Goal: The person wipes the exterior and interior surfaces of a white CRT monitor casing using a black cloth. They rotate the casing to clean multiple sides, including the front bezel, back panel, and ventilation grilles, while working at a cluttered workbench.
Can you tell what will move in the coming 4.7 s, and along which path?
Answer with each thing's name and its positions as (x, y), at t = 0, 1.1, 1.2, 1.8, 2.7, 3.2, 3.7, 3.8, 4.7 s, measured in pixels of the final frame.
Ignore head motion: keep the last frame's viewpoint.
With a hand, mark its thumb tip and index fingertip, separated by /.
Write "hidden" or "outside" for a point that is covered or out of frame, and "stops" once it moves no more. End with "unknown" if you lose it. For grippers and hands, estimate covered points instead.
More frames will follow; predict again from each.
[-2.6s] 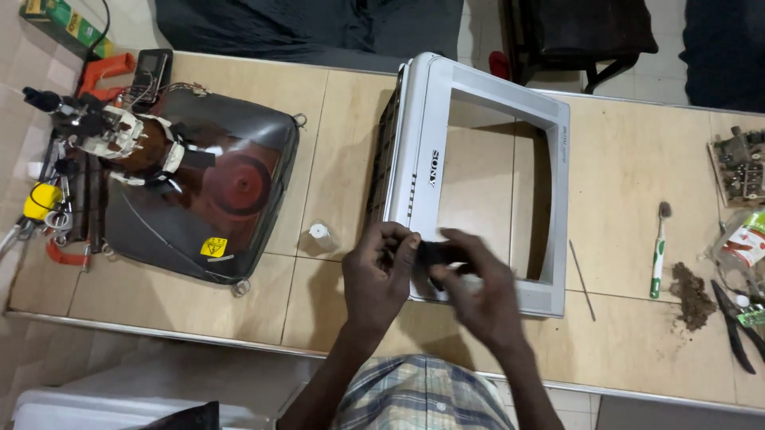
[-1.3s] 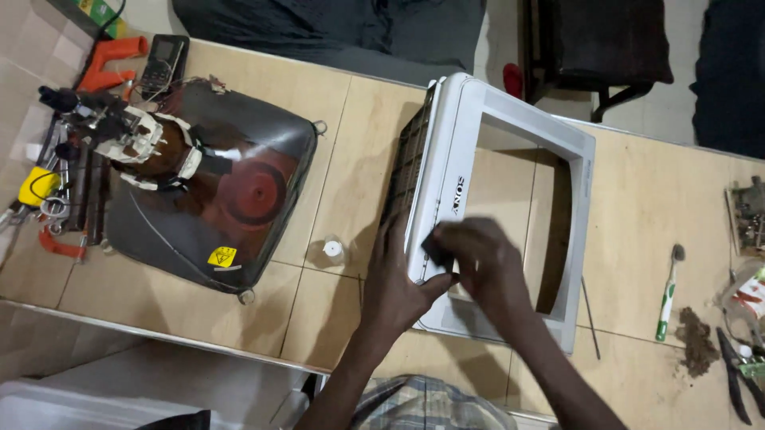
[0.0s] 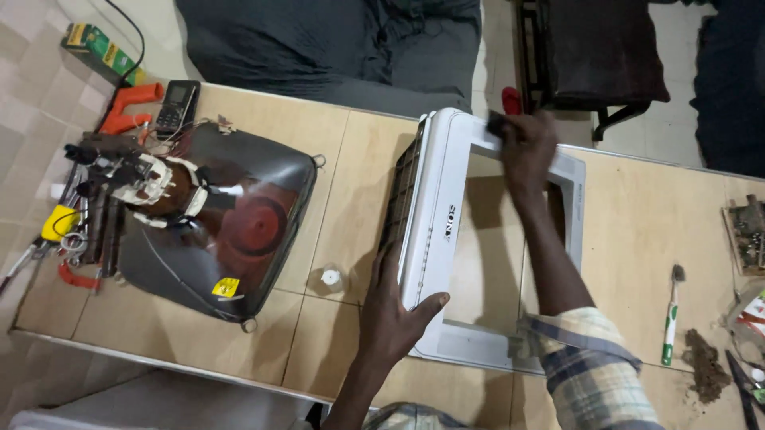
black cloth: (498, 124) (462, 133) (466, 141) (471, 132) (564, 188) (470, 146) (445, 176) (448, 145) (448, 171)
left hand: (444, 297)/(399, 240) (448, 291)/(402, 228) (447, 290)/(400, 225) (449, 293)/(403, 223) (452, 293)/(402, 229) (458, 289)/(408, 224) (458, 287)/(410, 220) (456, 286)/(408, 220) (452, 297)/(408, 233)
right hand: (510, 128)/(501, 117) (451, 117)/(451, 117) (455, 117)/(454, 119) (467, 110)/(461, 108) (592, 164)/(586, 168) (481, 153)/(469, 148) (417, 193)/(431, 150) (425, 151)/(440, 113) (426, 191)/(429, 149)

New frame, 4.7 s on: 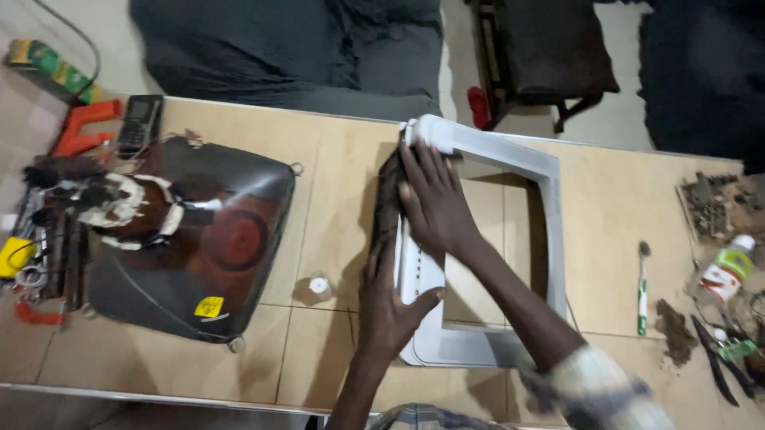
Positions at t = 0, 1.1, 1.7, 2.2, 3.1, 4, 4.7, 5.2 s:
white Sony CRT casing: (478, 242) (478, 245) (481, 250) (469, 241) (461, 239) (467, 236) stops
black cloth: (428, 167) (451, 132) (539, 189) (441, 132) (468, 143) (416, 124) (493, 311) (480, 315)
left hand: (442, 291)/(393, 232) (439, 289)/(394, 234) (438, 289)/(393, 237) (436, 284)/(388, 235) (436, 281)/(387, 233) (400, 266)/(389, 232) (400, 258)/(390, 220) (401, 258)/(393, 223)
right hand: (408, 189)/(408, 147) (456, 137)/(457, 107) (546, 193)/(562, 169) (446, 156)/(443, 123) (477, 135)/(483, 112) (406, 139)/(411, 105) (479, 337)/(477, 294) (471, 334)/(475, 290)

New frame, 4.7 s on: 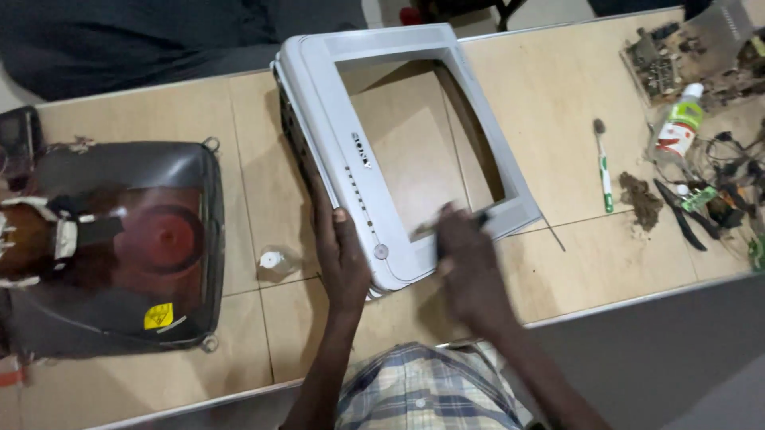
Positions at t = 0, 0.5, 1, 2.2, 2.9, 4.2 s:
black cloth: (454, 231) (444, 238) (423, 245) (463, 225) (447, 236) (493, 211)
right hand: (445, 260)/(436, 219) (438, 260)/(433, 215) (420, 270)/(424, 218) (445, 260)/(441, 233) (431, 256)/(427, 231) (486, 237)/(482, 224)

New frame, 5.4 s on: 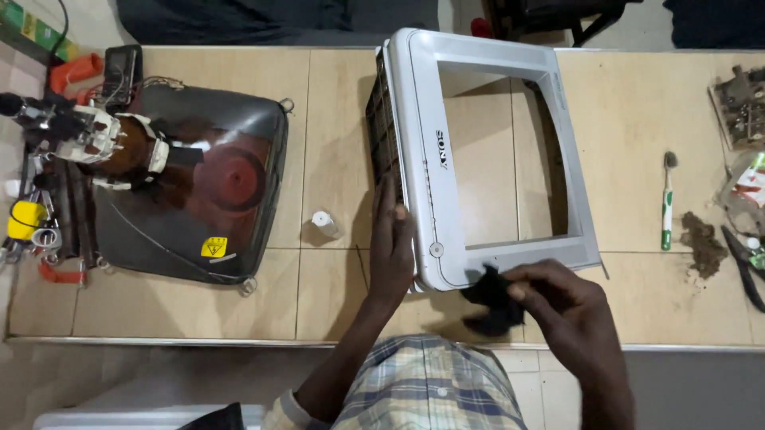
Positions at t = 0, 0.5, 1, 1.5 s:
white Sony CRT casing: (480, 161) (476, 149) (467, 147) (469, 153)
black cloth: (493, 301) (442, 221) (432, 262) (413, 84)
left hand: (403, 205)/(393, 168) (406, 179)/(393, 145) (392, 175)/(389, 142) (390, 182)/(388, 148)
right hand: (510, 287)/(502, 279) (423, 180)/(435, 178) (439, 251)/(422, 236) (419, 48)/(397, 45)

